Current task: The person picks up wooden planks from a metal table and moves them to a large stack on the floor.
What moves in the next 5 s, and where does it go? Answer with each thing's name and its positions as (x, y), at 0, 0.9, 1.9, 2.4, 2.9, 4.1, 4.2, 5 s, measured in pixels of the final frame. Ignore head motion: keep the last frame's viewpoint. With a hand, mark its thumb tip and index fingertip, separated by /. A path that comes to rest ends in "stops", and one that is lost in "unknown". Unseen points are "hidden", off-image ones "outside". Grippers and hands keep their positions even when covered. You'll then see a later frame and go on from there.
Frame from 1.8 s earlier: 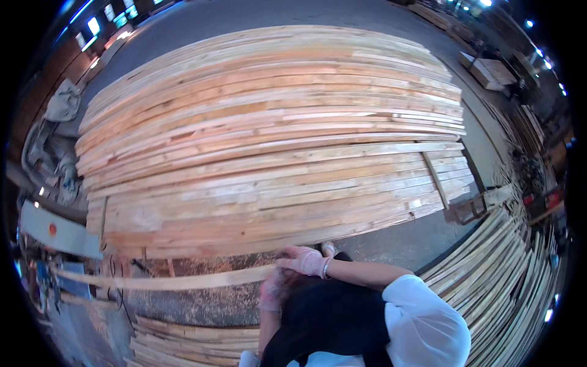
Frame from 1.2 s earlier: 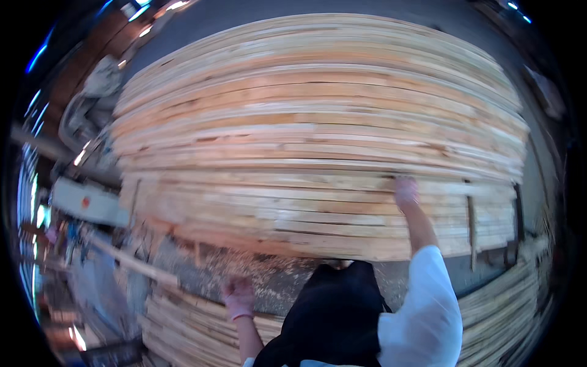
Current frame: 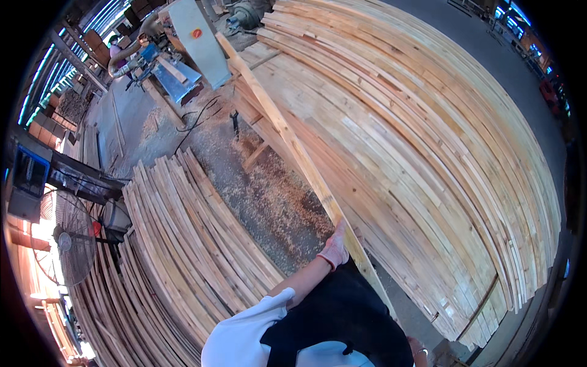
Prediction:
long pale wooden plank: (307, 168) (338, 245) (342, 236) (319, 226) (309, 216) (274, 141) (258, 125) (180, 73)
long pale wooden plank: hidden hidden hidden hidden hidden (441, 172) (441, 172) (428, 192)
left hand: (339, 218)/(357, 227) (374, 274)/(376, 274) (352, 245)/(359, 246) (338, 248)/(360, 247) (332, 238)/(357, 240) (326, 223)/(335, 231) (303, 207)/(313, 215) (338, 195)/(354, 201)
right hand: (394, 346)/(401, 340) (399, 305)/(394, 296) (437, 324)/(435, 325) (456, 322)/(454, 323) (461, 346)/(454, 345) (375, 236)/(365, 237) (396, 233)/(388, 232) (459, 243)/(455, 238)

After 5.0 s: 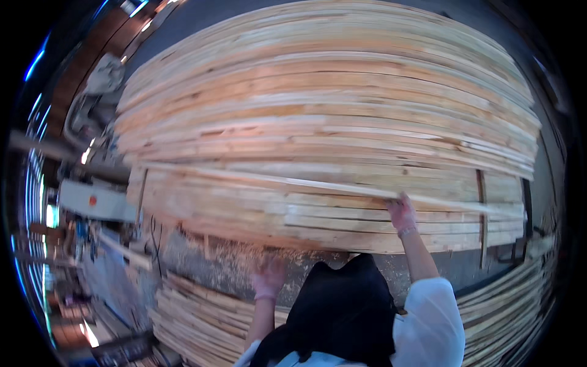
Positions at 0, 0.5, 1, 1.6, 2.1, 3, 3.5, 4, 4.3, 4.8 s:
long pale wooden plank: (326, 186) (243, 246) (211, 271) (304, 301) (280, 318) (277, 316) (269, 321) (231, 304) (236, 309) (206, 301)
left hand: (249, 262)/(265, 255) (286, 244)/(297, 240) (255, 283)/(274, 274) (284, 295)/(299, 285) (291, 305)/(306, 299) (244, 304)/(256, 293) (235, 306)/(247, 296) (247, 300)/(257, 291) (249, 298)/(258, 292) (262, 295)/(275, 288)
right hand: (405, 192)/(398, 191) (410, 302)/(419, 293) (423, 321)/(429, 308) (392, 300)/(396, 285) (498, 275)/(506, 267) (487, 279)/(484, 273) (480, 279)/(474, 278) (486, 266)/(483, 264) (482, 278)/(476, 282) (447, 287)/(446, 292)

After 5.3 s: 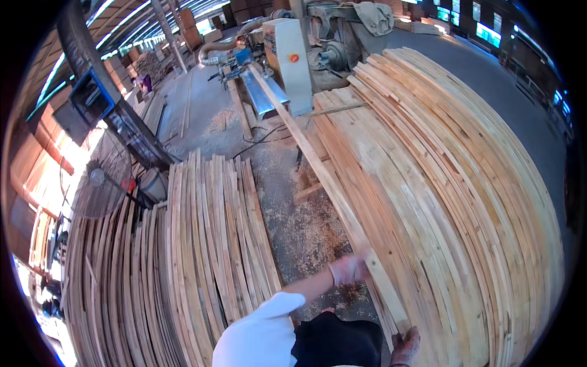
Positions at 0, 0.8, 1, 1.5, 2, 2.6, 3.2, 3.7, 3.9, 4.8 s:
long pale wooden plank: (321, 172) (267, 84) (267, 84) (267, 84) (267, 84) (267, 84) hidden hidden hidden hidden
long pale wooden plank: hidden (480, 268) (468, 273) (463, 262) (406, 245) (339, 224) (350, 251) (344, 208) (340, 203) (282, 95)
long pale wooden plank: hidden hidden hidden hidden hidden (425, 211) (425, 211) (425, 211) (425, 211) (453, 283)
left hand: (370, 253)/(381, 262) (360, 238)/(366, 241) (364, 254)/(371, 260) (433, 235)/(441, 245) (428, 287)/(427, 292) (359, 264)/(361, 263) (382, 321)/(384, 322) (381, 256)/(386, 263) (355, 220)/(363, 228) (360, 251)/(366, 258)
right hand: (412, 330)/(411, 327) (473, 319)/(469, 319) (493, 326)/(490, 325) (472, 362)/(468, 360) outside outside outside (426, 363)/(423, 366) (405, 328)/(404, 332) (478, 329)/(480, 327)

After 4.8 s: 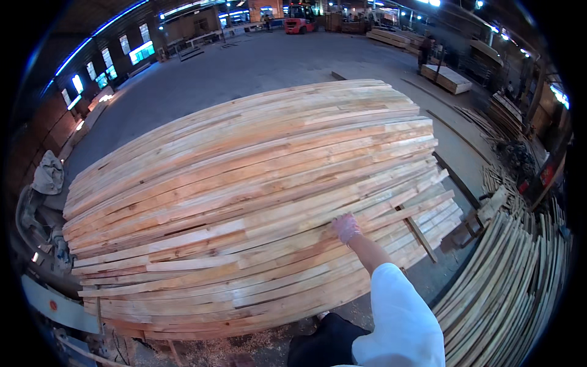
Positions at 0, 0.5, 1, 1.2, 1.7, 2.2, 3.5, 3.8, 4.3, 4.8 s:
long pale wooden plank: (275, 258) (278, 328) (273, 363) (270, 366) outside outside (117, 365) (75, 356) stops
long wooden plank with whitish section: (257, 256) (257, 256) (257, 256) (257, 256) (257, 256) (257, 256) (257, 256) (261, 253) (242, 258) (216, 313)
left hand: (218, 359)/(227, 351) (236, 334)/(250, 329) (246, 352)/(253, 357) (247, 358)/(252, 361) (264, 356)/(268, 358) (295, 359)/(301, 352) outside outside (214, 341)/(227, 330) (232, 300)/(242, 286)
right hand: (338, 227)/(337, 223) (378, 313)/(371, 310) (401, 342)/(398, 338) (396, 335)/(392, 332) (398, 311)/(396, 301) (355, 343)/(350, 330) (286, 314)/(288, 301) (319, 245)/(320, 240) (339, 245)/(332, 235) (376, 280)/(379, 267)

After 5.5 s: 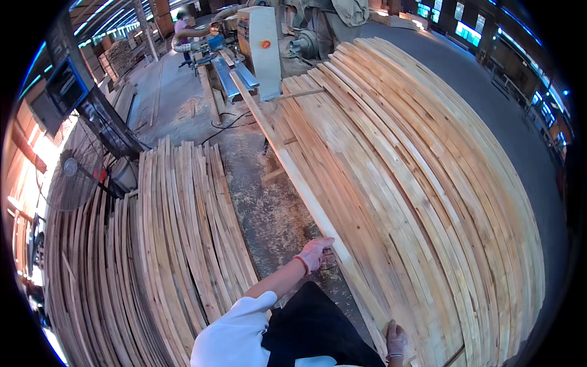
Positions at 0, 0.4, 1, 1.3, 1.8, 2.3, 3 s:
long wooden plank with whitish section: (316, 211) (321, 224) (305, 173) (302, 165) (349, 187) (300, 156) (348, 188)
left hand: (336, 242)/(338, 243) (365, 305)/(367, 305) (350, 232)/(354, 233) (317, 188)/(323, 193) (349, 258)/(357, 266) (357, 278)/(364, 281) (356, 274)/(372, 276)
right hand: (391, 322)/(390, 330) (392, 330)/(396, 323) (402, 324)/(401, 325) (368, 272)/(370, 277) (372, 278)/(369, 279) (363, 285)/(370, 271) (357, 302)/(352, 294)

